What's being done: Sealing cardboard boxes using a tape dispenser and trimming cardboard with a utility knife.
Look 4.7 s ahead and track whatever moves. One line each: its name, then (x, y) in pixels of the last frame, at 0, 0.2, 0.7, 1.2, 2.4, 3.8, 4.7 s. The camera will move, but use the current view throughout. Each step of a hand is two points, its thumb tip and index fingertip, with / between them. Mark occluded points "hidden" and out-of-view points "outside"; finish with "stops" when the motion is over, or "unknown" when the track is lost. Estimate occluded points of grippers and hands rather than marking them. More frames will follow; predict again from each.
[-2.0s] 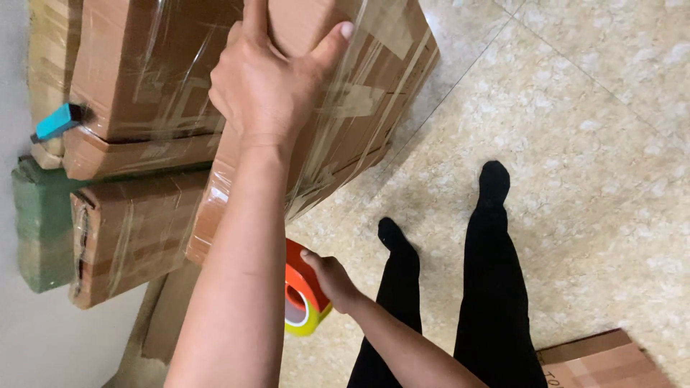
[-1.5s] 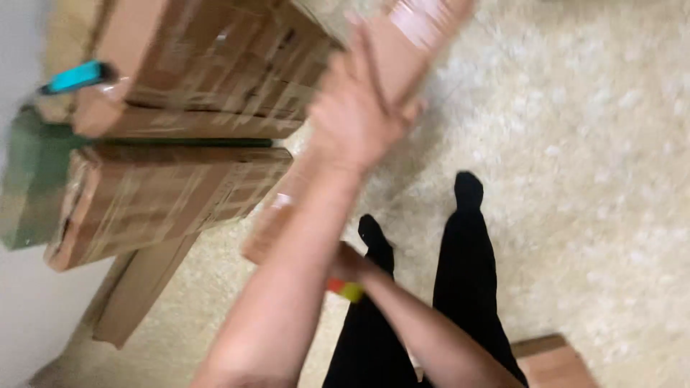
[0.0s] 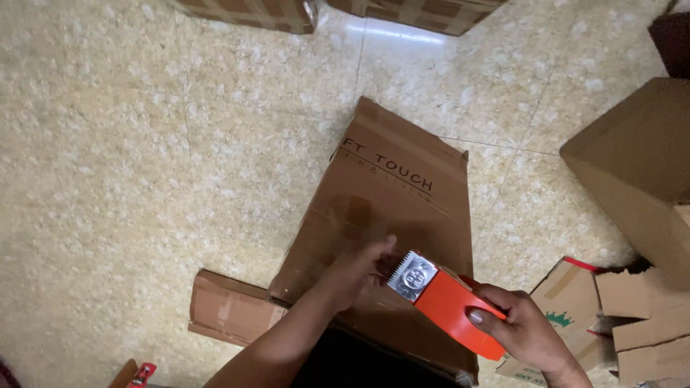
flat brown cardboard box printed FT TOUCH: (383, 232) (383, 232) (383, 232) (383, 221) (343, 216) (427, 188) (474, 61)
orange tape dispenser with yellow roll: (451, 307) (422, 275) (416, 183) (416, 200) (481, 243) (530, 231) (356, 197)
left hand: (394, 248)/(401, 257) (361, 227)/(365, 227) (257, 182)/(262, 173) (302, 208)/(300, 196) (262, 209)/(246, 193) (423, 243)/(433, 179) (479, 80)/outside
right hand: (470, 312)/(462, 303) (434, 272)/(431, 263) (412, 165)/(419, 181) (415, 180)/(420, 194) (470, 221)/(478, 243) (553, 212)/(527, 219) (389, 200)/(367, 187)

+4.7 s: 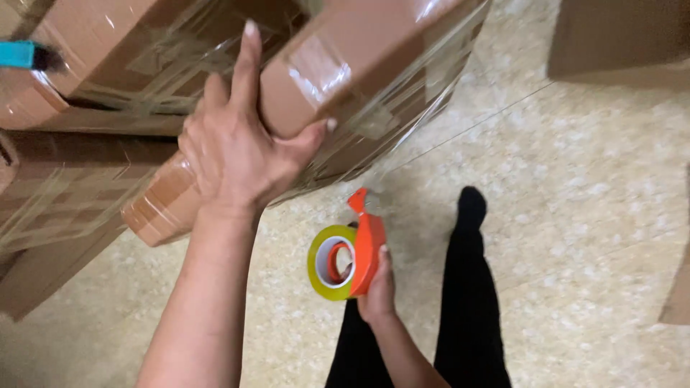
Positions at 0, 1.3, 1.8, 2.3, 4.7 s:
flat brown cardboard box printed FT TOUCH: (323, 108) (223, 254) (339, 277) (271, 293) (122, 338)
orange tape dispenser with yellow roll: (350, 253) outside outside hidden outside
left hand: (326, 126)/(247, 20) (366, 244)/(325, 179) (441, 298)/(431, 285) (298, 273)/(294, 271) (67, 278)/(89, 251)
right hand: (387, 245)/(362, 239) (325, 366)/(353, 323) (356, 84)/(389, 2) unknown

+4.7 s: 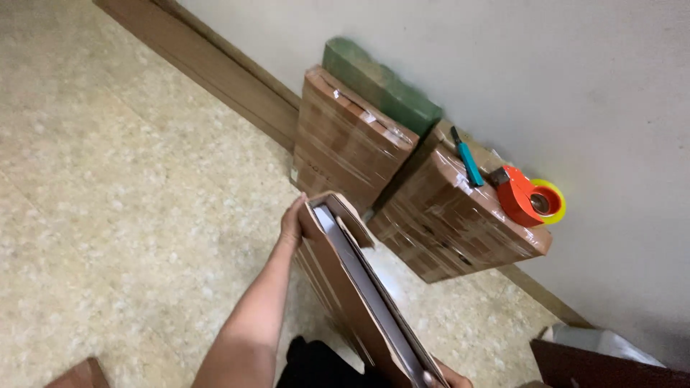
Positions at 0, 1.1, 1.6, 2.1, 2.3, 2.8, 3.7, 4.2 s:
flat brown cardboard box printed FT TOUCH: (361, 296) (378, 263) (371, 238) (371, 237) (370, 224) (366, 224) stops
teal utility knife: (467, 158) (467, 158) (477, 144) (470, 284) (458, 318) (451, 328) (448, 322) (431, 309)
left hand: (300, 192)/(311, 194) (368, 284)/(356, 264) (386, 280)/(357, 258) (396, 296)/(394, 287) (422, 327)/(405, 310) (405, 309)/(406, 306) stops
right hand: (425, 370)/(424, 351) (418, 301)/(417, 306) (484, 167)/(489, 149) (467, 290)/(468, 297) (457, 334)/(457, 326) (460, 349)/(457, 320) (466, 350)/(456, 313) (440, 328)/(435, 301)

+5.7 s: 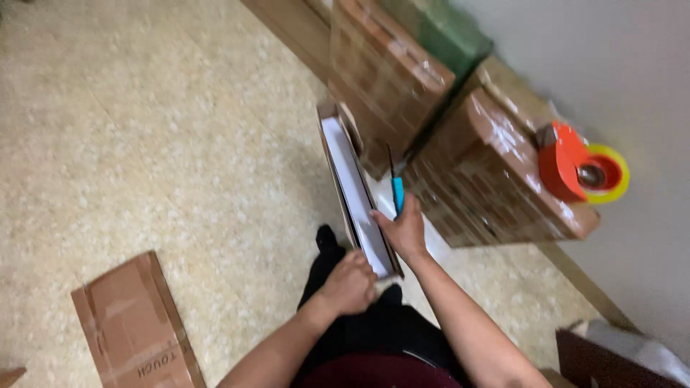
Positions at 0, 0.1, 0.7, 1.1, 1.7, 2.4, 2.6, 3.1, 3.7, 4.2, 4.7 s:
flat brown cardboard box printed FT TOUCH: (358, 194) (356, 204) (360, 225) (361, 222) (361, 222) (362, 221) (357, 220) (354, 217) (353, 214) stops
teal utility knife: (397, 192) (382, 170) (361, 158) (338, 148) (328, 150) (323, 146) (320, 146) (338, 152) stops
left hand: (371, 288)/(367, 282) (366, 293)/(364, 290) (337, 161)/(322, 142) (336, 165)/(329, 156) (336, 167)/(336, 157) (333, 171)/(333, 164) (332, 169)/(332, 163) (338, 150)/(337, 143) (338, 143)/(337, 142) stops
right hand: (376, 211)/(399, 195) (359, 195)/(385, 176) (363, 180)/(368, 175) (355, 176)/(363, 152) (350, 193)/(346, 158) (342, 175)/(340, 151) (341, 179)/(341, 154) (348, 194)/(362, 161) (345, 189)/(362, 154) (339, 180)/(360, 147) (344, 179)/(360, 152)

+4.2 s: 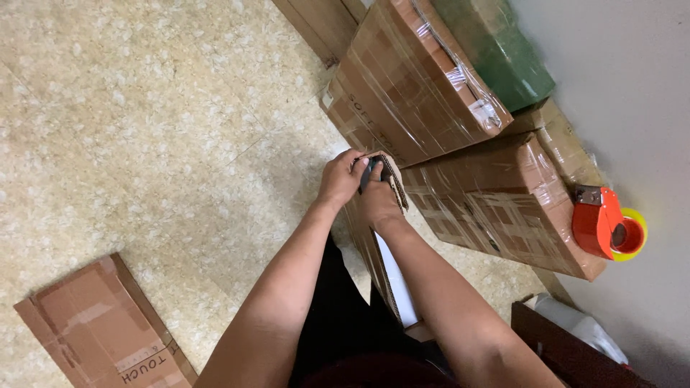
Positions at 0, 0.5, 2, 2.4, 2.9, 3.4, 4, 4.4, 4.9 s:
flat brown cardboard box printed FT TOUCH: (383, 242) (384, 243) (397, 246) (394, 246) (392, 240) (397, 242) (403, 226) (399, 226) (396, 238)
teal utility knife: (373, 172) (375, 171) (453, 317) (443, 311) (448, 301) (452, 305) (559, 158) (583, 165) (583, 165)
left hand: (365, 158)/(362, 153) (365, 159)/(360, 154) (375, 183)/(384, 152) (374, 182)/(384, 155) (380, 183)/(387, 155) (390, 173)/(383, 155) (389, 217)/(380, 189) (382, 213)/(361, 177) (385, 211)/(371, 187)
right hand: (362, 199)/(387, 161) (365, 195)/(383, 162) (428, 355)/(441, 321) (420, 353)/(427, 316) (414, 328)/(424, 309) (406, 319)/(427, 305) (535, 190)/(549, 163) (436, 184)/(459, 150) (400, 192)/(393, 176)

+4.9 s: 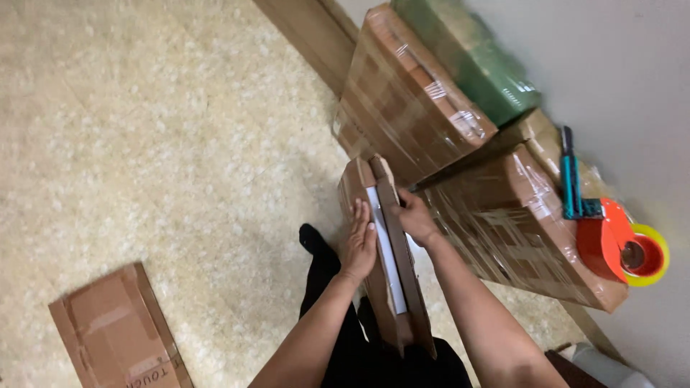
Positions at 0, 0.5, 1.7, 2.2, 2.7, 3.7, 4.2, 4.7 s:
flat brown cardboard box printed FT TOUCH: (385, 253) (371, 255) (380, 258) (377, 249) (347, 266) (368, 263) (377, 255) (380, 247)
left hand: (374, 225)/(362, 202) (368, 230)/(365, 204) (358, 194)/(377, 175) (300, 208)/(317, 197) (282, 313)/(285, 319) (405, 176)/(412, 176) (427, 197)/(431, 194) (408, 189)/(406, 172)
right hand: (388, 207)/(384, 192) (373, 217)/(377, 195) (396, 338)/(412, 333) (429, 311)/(444, 298) (404, 214)/(419, 197) (389, 224)/(422, 220) (397, 230)/(422, 225) (392, 232)/(416, 231)

